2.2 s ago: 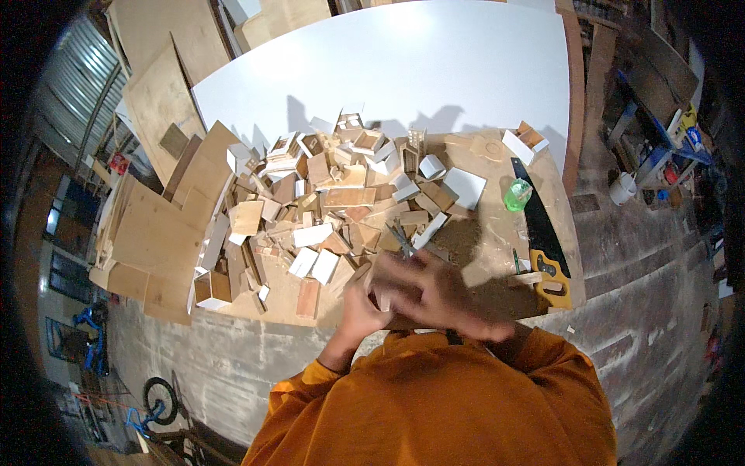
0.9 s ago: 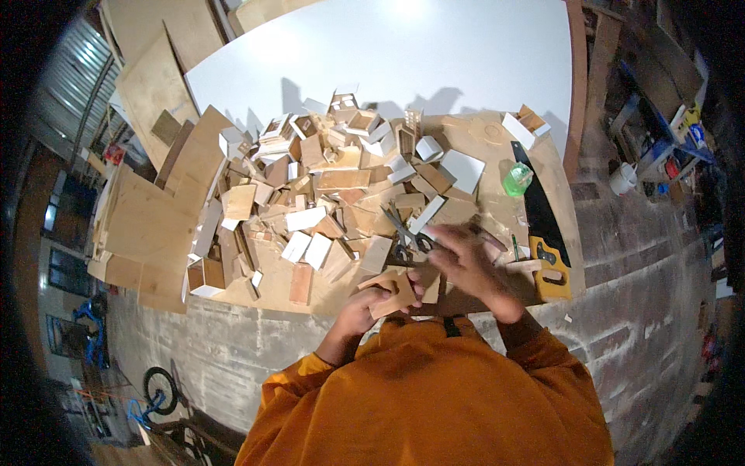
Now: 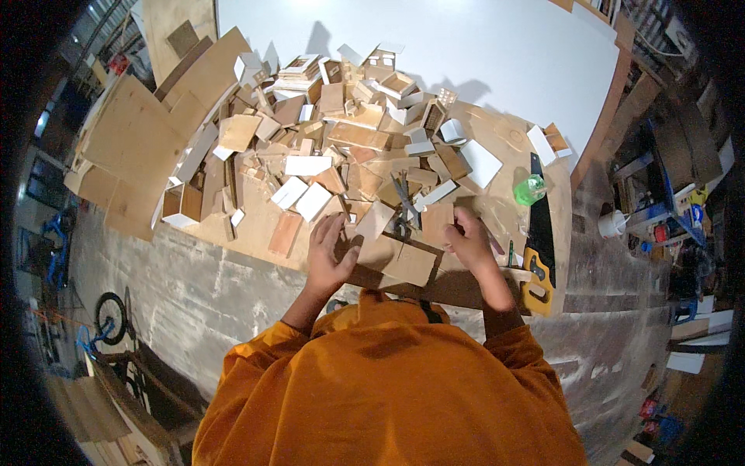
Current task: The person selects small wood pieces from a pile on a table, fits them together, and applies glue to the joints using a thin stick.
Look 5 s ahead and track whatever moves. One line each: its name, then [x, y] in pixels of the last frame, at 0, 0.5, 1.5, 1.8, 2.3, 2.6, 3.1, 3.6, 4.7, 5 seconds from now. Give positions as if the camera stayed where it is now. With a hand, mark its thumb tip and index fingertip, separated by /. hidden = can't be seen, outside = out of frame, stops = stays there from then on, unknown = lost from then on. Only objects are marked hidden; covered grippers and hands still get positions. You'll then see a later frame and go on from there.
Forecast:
reddish plywood piece: [436, 225] [419, 231] [416, 253] [419, 252] [428, 249] [425, 248] [429, 240] [421, 239] [407, 237] [409, 220]
pale plywood piece: [375, 221] [376, 227] [389, 254] [392, 255] [390, 255] [393, 257] [386, 252] [385, 254] [383, 246] [371, 239]
left hand: [355, 248]/[344, 215] [367, 234]/[382, 198] [404, 275]/[386, 232] [407, 276]/[388, 233] [401, 279]/[382, 231] [399, 281]/[385, 229] [399, 281]/[377, 217] [404, 283]/[374, 217] [382, 256]/[393, 235] [367, 235]/[382, 231]
right hand: [444, 225]/[443, 217] [426, 232]/[424, 219] [417, 250]/[421, 242] [420, 249]/[425, 243] [427, 247]/[425, 242] [425, 242]/[421, 244] [427, 232]/[426, 233] [402, 276]/[410, 231] [388, 275]/[396, 223] [398, 256]/[411, 199]

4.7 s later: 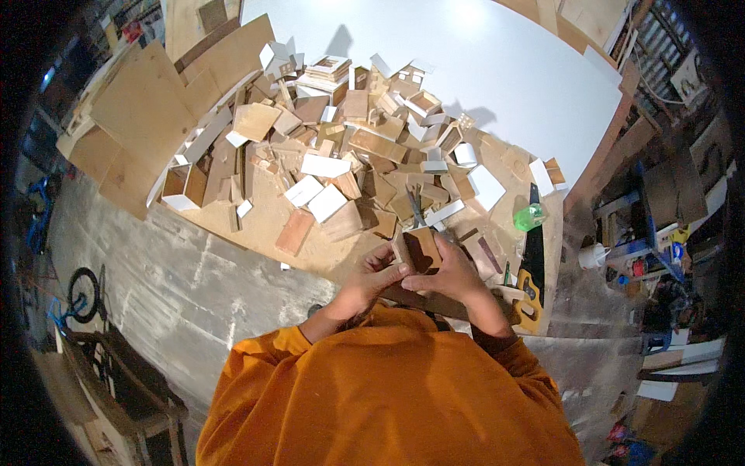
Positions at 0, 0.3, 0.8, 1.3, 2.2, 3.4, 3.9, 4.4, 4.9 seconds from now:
reddish plywood piece: [425, 248] [428, 232] [429, 254] [433, 253] [427, 258] [408, 247] [381, 224] [388, 222] [409, 235]
pale plywood piece: [404, 254] [391, 247] [413, 252] [418, 254] [412, 260] [386, 260] [362, 242] [368, 243] [393, 248]
left hand: [402, 264]/[411, 245] [388, 242]/[400, 240] [403, 248]/[414, 249] [411, 261]/[418, 258] [415, 261]/[421, 252] [384, 263]/[388, 252] [352, 246]/[367, 230] [360, 249]/[369, 230] [403, 269]/[397, 231]
right hand: [404, 282]/[414, 234] [416, 265]/[429, 213] [410, 286]/[414, 222] [418, 288]/[419, 227] [412, 286]/[411, 230] [425, 242]/[413, 241] [410, 249]/[414, 246] [402, 258]/[404, 243] [423, 264]/[428, 222]

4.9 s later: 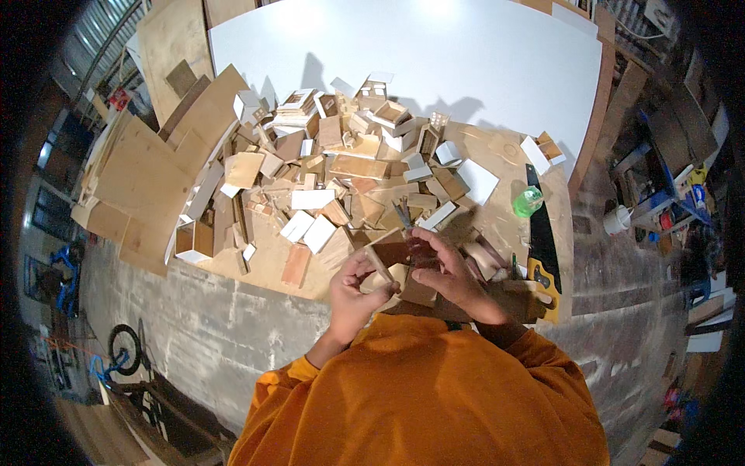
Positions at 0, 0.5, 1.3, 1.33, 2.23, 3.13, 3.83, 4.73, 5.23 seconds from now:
reddish plywood piece: [393, 252] [402, 280] [402, 267] [402, 267] [408, 285] [399, 272] stops
pale plywood piece: [380, 267] [418, 282] [405, 277] [405, 278] [411, 266] [378, 288] [378, 292] [383, 290] [405, 287]
thin wooden glue stick: hidden hidden hidden hidden [537, 198] [537, 199] [529, 200] [540, 191] [442, 273]
left hand: [392, 286]/[381, 250] [405, 301]/[388, 233] [396, 289]/[393, 259] [396, 289]/[394, 260] [393, 280]/[376, 252] [374, 306]/[390, 268] [376, 312]/[386, 276] [391, 321]/[386, 267] [423, 325]/[391, 247]
right hand: [413, 277]/[412, 234] [417, 299]/[409, 259] [412, 289]/[414, 257] [412, 291]/[413, 258] [413, 287]/[423, 253] [537, 204]/[540, 196] [532, 202]/[534, 197] [548, 193]/[549, 186] [462, 277]/[464, 266]

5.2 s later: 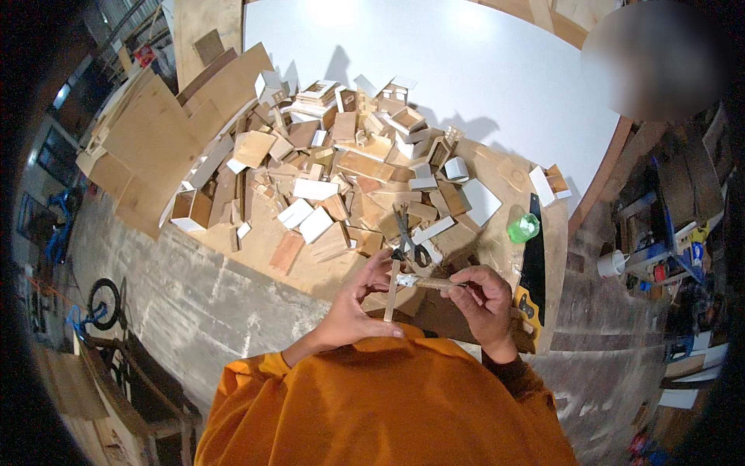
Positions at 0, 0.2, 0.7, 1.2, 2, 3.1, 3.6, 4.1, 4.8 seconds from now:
pale plywood piece: [391, 291] [390, 294] [378, 289] [372, 295] [368, 296] [392, 294] [391, 300] [393, 305] [394, 313]
thin wooden glue stick: [431, 283] [422, 279] [439, 275] [536, 228] [523, 224] [457, 285] [420, 310] [415, 316] [430, 297]
left hand: [402, 332]/[385, 249] [399, 336]/[389, 264] [390, 326]/[378, 262] [382, 330]/[372, 270] [380, 328]/[371, 274] [404, 335]/[394, 265] [404, 347]/[393, 268] [401, 355]/[398, 274] [402, 364]/[402, 278]
right hand: [449, 291]/[453, 280] [442, 287]/[447, 278] [458, 290]/[463, 284] [536, 230]/[540, 229] [525, 226]/[526, 224] [486, 279]/[483, 272] [453, 307]/[457, 301] [450, 314]/[447, 308] [458, 302]/[455, 297]

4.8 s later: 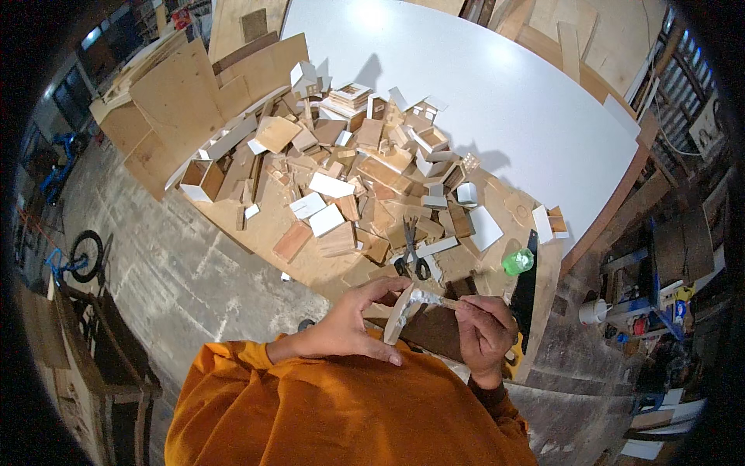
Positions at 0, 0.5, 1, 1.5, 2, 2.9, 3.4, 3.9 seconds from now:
pale plywood piece: [398, 313] [399, 317] [384, 310] [377, 307] [374, 304] [388, 300] [384, 289] [386, 290]
thin wooden glue stick: [440, 301] [429, 316] [500, 268] [520, 258] [522, 259] [425, 291] [411, 298] [403, 305]
left hand: [399, 364]/[410, 282] [400, 362]/[407, 283] [385, 357]/[390, 283] [381, 354]/[386, 283] [380, 347]/[381, 279] [390, 347]/[395, 271] [390, 334]/[389, 261] [391, 329]/[394, 266]
right hand: [459, 313]/[458, 306] [451, 321]/[451, 316] [516, 285]/[515, 276] [523, 260]/[525, 261] [527, 260]/[530, 259] [444, 298]/[445, 288] [424, 319]/[420, 310] [424, 326]/[413, 321]

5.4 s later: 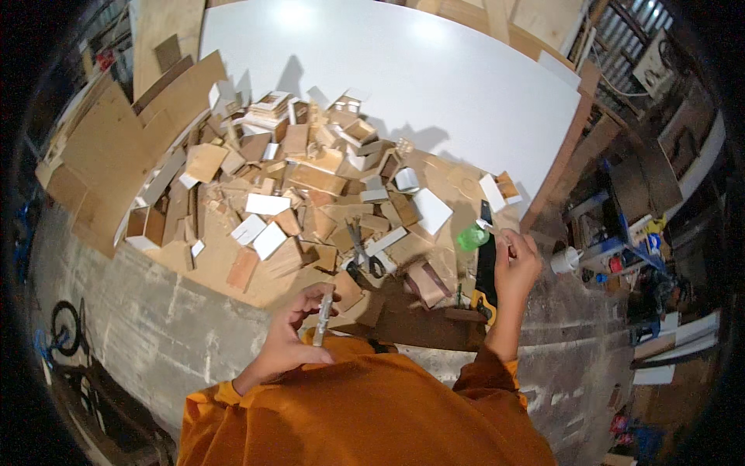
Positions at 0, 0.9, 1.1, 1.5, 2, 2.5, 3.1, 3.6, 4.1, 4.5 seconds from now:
pale plywood piece: [322, 318] [323, 320] [323, 322] [326, 325] [346, 313] [337, 311] [341, 318] [340, 321] [344, 322] [331, 324]
thin wooden glue stick: [494, 231] [474, 231] [474, 231] [481, 233] [399, 309] [364, 318] [375, 307] [375, 306] [370, 297] [429, 251]
left hand: [334, 360]/[332, 305] [335, 365]/[330, 295] [335, 367]/[330, 298] [340, 368]/[331, 299] [362, 359]/[346, 285] [353, 355]/[335, 302] [356, 368]/[341, 287] [355, 372]/[344, 290] [357, 367]/[346, 293] [343, 369]/[336, 292]
right hand: [503, 239]/[505, 232] [477, 230]/[479, 232] [476, 229]/[478, 230] [492, 229]/[495, 230] [422, 297]/[415, 290] [387, 322]/[389, 310] [393, 314]/[396, 309] [395, 316]/[389, 313] [388, 312]/[387, 312] [441, 261]/[442, 254]

